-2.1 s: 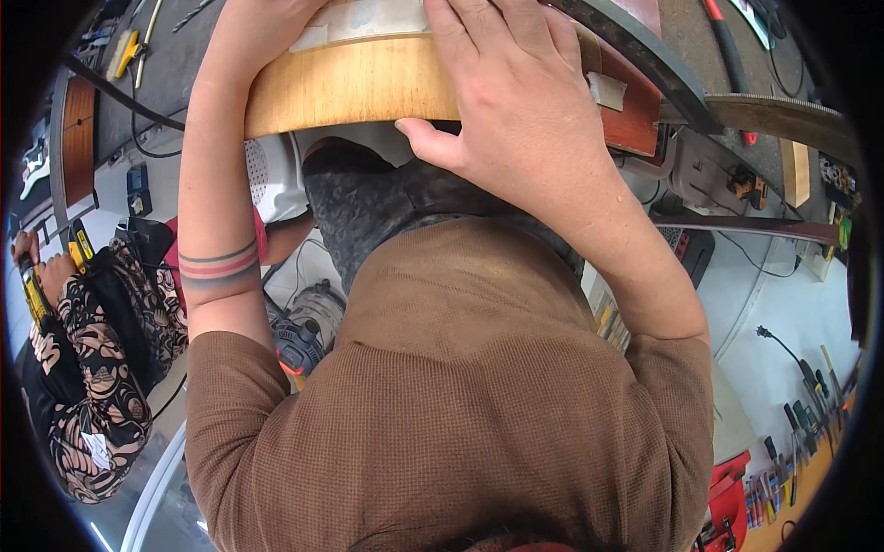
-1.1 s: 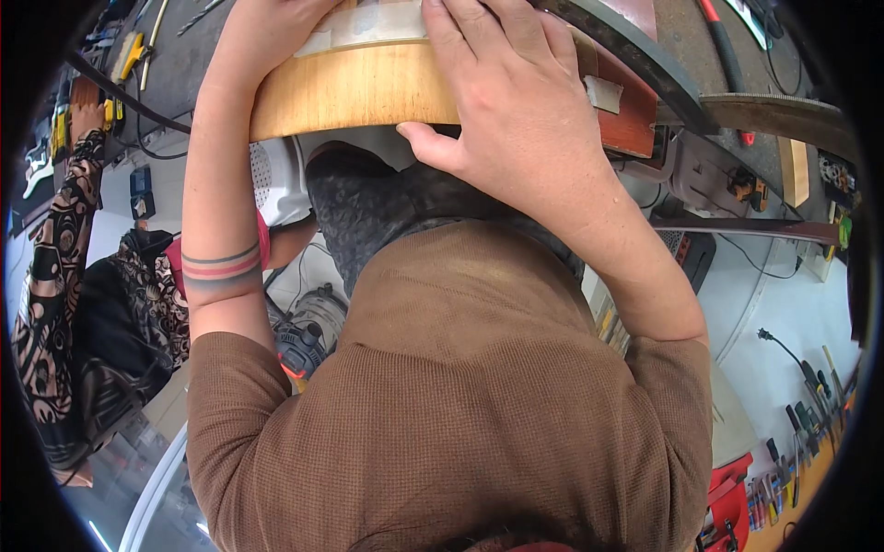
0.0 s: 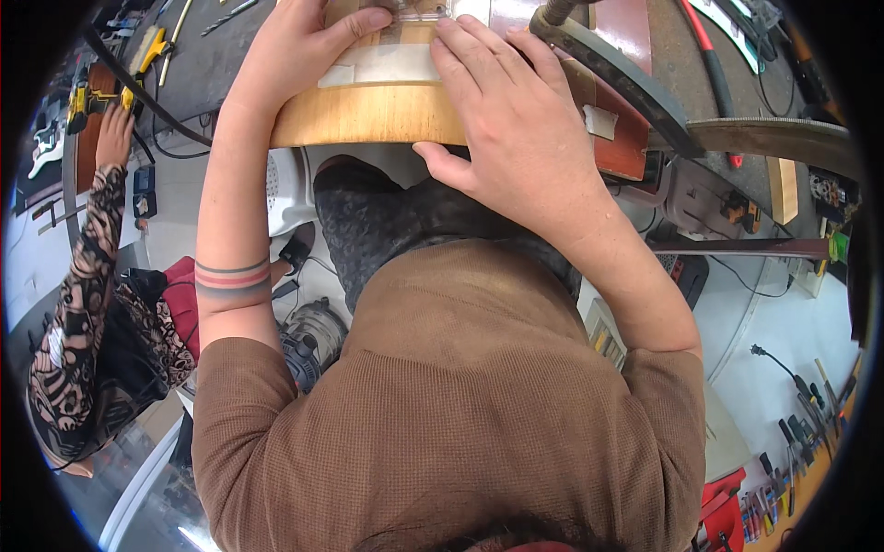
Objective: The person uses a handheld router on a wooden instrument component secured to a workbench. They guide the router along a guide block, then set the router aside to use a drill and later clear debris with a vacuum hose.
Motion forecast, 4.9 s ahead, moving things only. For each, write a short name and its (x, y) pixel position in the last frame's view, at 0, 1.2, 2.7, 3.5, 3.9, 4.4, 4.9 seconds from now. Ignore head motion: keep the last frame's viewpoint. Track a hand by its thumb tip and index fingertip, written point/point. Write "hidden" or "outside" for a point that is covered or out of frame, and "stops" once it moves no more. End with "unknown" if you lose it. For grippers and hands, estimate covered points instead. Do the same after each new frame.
handheld trim router with clear base: (412, 8) outside outside (388, 19) (411, 21) hidden hidden
left hand: (386, 15)/outside (390, 17)/outside (387, 23)/outside (378, 40)/outside (382, 19)/outside (386, 10)/outside (385, 8)/outside
right hand: (438, 141)/(455, 46) (433, 139)/(449, 49) (437, 138)/(446, 54) (437, 143)/(444, 83) (436, 137)/(445, 41) (436, 130)/(458, 27) (437, 136)/(458, 33)

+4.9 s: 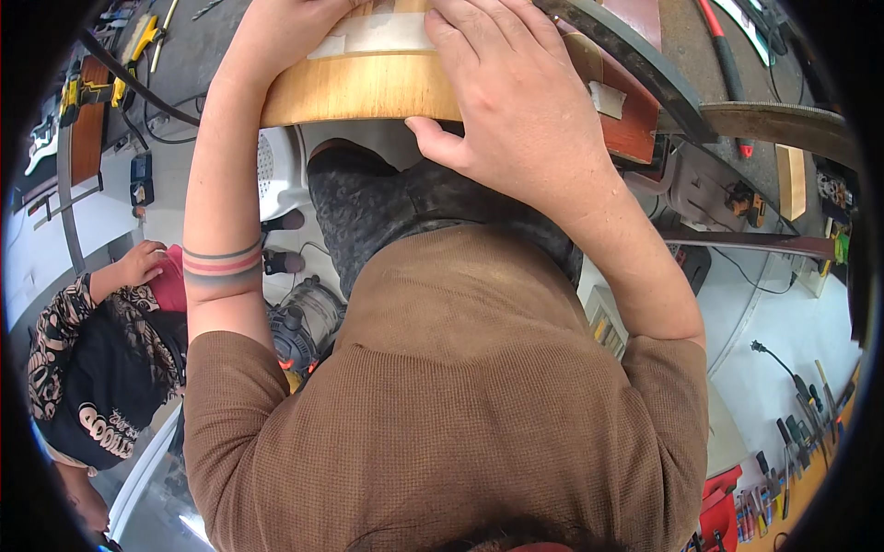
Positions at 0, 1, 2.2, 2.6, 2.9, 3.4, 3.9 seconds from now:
left hand: outside outside (385, 10)/outside (386, 18)/outside (391, 22)/outside (391, 24)/outside (385, 27)/outside
right hand: (432, 105)/(455, 1) (436, 98)/outside (440, 112)/(453, 45) (447, 109)/(460, 60) (454, 104)/(465, 66) (451, 104)/(463, 70) (444, 106)/(455, 75)

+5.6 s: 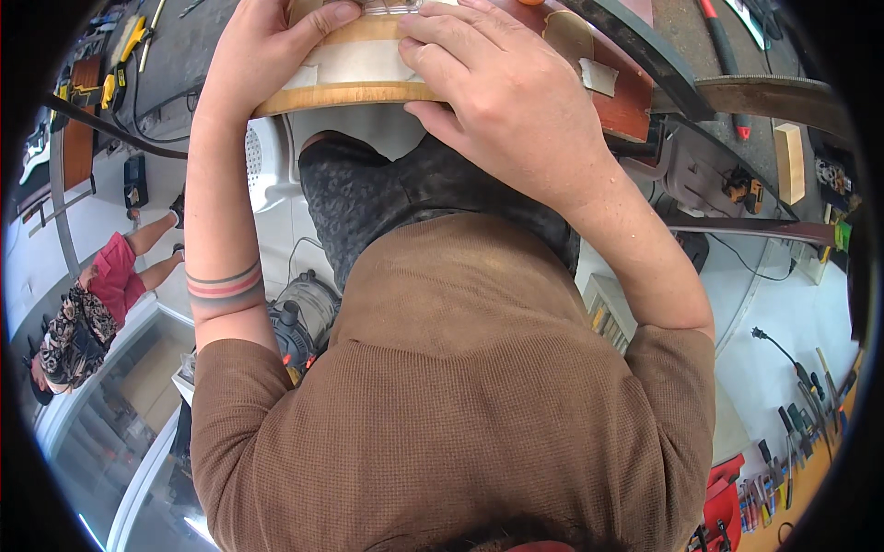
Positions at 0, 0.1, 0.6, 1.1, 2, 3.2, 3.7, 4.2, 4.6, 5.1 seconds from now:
handheld trim router with clear base: (387, 6) (389, 2) (388, 5) (386, 7) (363, 11) (365, 15) (392, 13) (393, 19) (377, 20) (372, 22)
left hand: (358, 7)/outside (359, 3)/outside outside (359, 6)/outside (354, 23)/outside (356, 28)/outside (370, 12)/outside (370, 17)/outside (369, 26)/outside (370, 32)/outside
right hand: (432, 92)/(430, 40) (437, 91)/(431, 34) (433, 91)/(437, 9) (428, 92)/(428, 40) (428, 92)/(422, 53) (437, 96)/(434, 66) (433, 92)/(442, 57) (447, 85)/(458, 64) (448, 93)/(454, 75) (445, 102)/(452, 84)

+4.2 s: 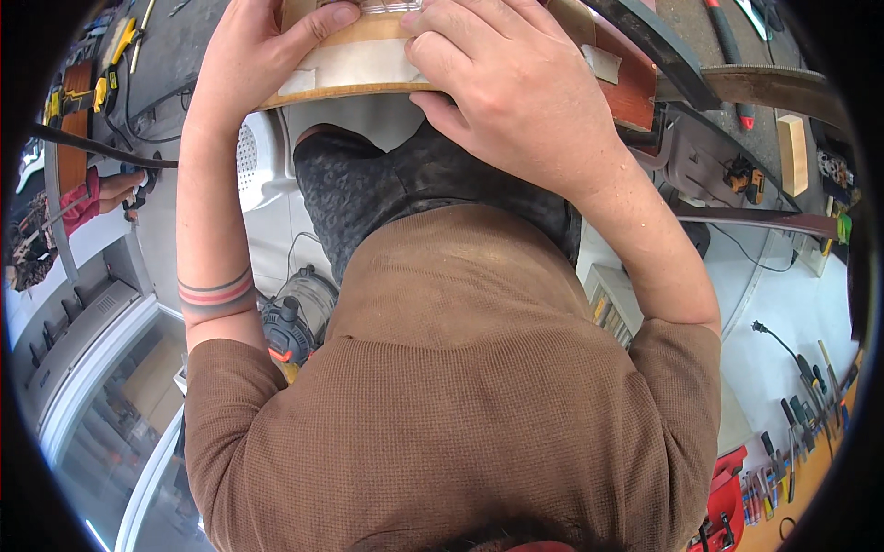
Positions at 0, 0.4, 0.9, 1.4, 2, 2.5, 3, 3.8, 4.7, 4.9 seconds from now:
handheld trim router with clear base: (387, 6) (370, 8) (364, 10) (364, 10) (367, 16) (359, 15) (365, 8) (351, 12) (361, 19) (359, 19)
left hand: (362, 5)/outside (362, 14)/outside (362, 20)/outside (362, 24)/outside (360, 31)/outside (359, 23)/outside (357, 8)/outside (349, 22)/outside (359, 27)/outside (356, 26)/outside
right hand: (444, 73)/(455, 50) (445, 81)/(451, 61) (442, 90)/(449, 71) (439, 91)/(451, 75) (438, 91)/(449, 78) (441, 97)/(448, 79) (436, 80)/(434, 50) (440, 93)/(425, 57) (449, 94)/(437, 65) (445, 94)/(434, 65)

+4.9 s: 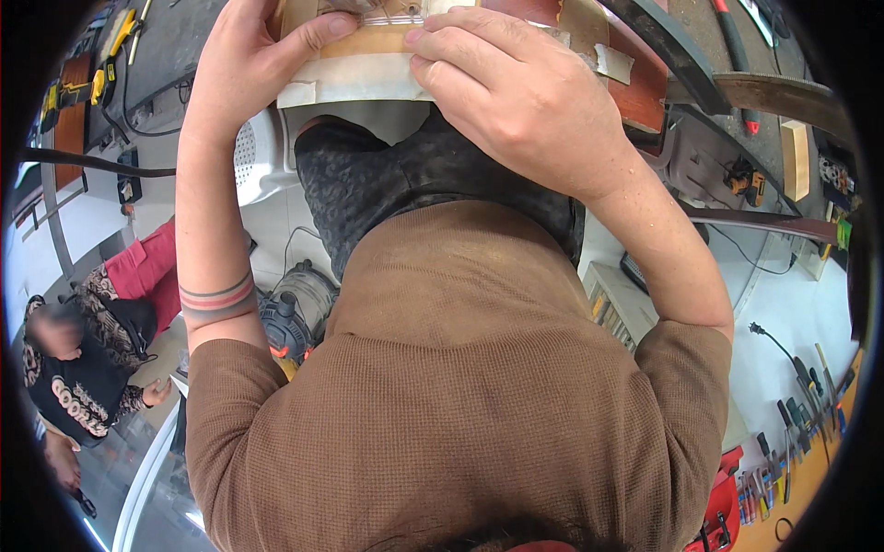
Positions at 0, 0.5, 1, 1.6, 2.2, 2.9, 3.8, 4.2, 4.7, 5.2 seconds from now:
handheld trim router with clear base: (367, 10) (359, 12) (373, 17) (381, 19) (388, 20) (343, 4) outside outside outside outside
left hand: (363, 17)/outside (353, 22)/outside (365, 21)/outside (375, 8)/outside (374, 18)/outside (328, 32)/outside (319, 35)/outside (319, 35)/outside (321, 26)/outside (319, 33)/outside
right hand: (456, 89)/(445, 59) (449, 94)/(435, 64) (447, 94)/(442, 68) (450, 77)/(462, 57) (447, 63)/(461, 48) (447, 84)/(455, 69) (452, 67)/(451, 14) (455, 78)/(450, 25) (455, 47)/outside (457, 66)/(465, 36)

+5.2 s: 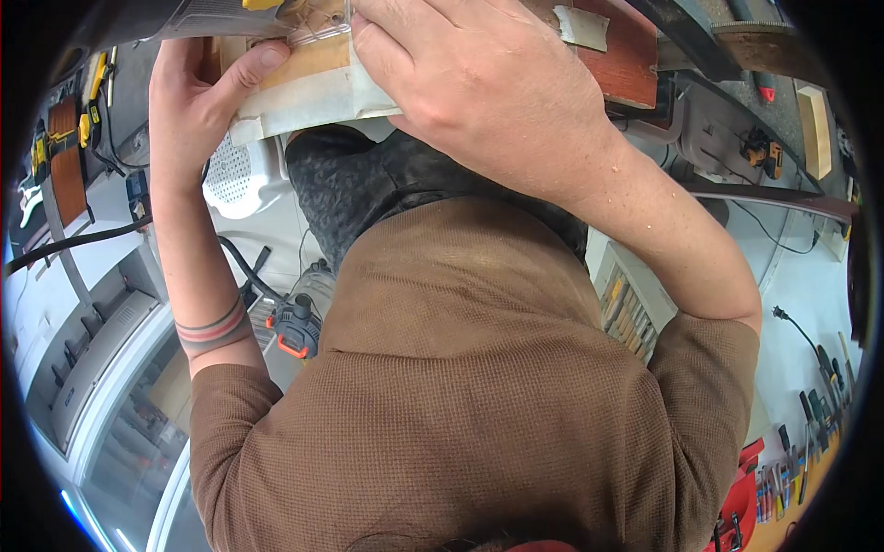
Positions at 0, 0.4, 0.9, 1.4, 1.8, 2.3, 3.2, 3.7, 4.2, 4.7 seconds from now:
handheld trim router with clear base: (242, 17) (234, 13) (221, 15) (215, 21) (226, 19) (215, 26) (237, 24) (247, 21) (252, 25) (241, 26)
right hand: (397, 63)/(401, 28) (399, 75)/(405, 41) (392, 65)/(394, 27) (375, 59)/(368, 16) (398, 74)/(393, 32) (386, 77)/(370, 29) (395, 68)/(381, 24) (402, 67)/(394, 25) (396, 51)/(399, 9) (401, 70)/(402, 34)

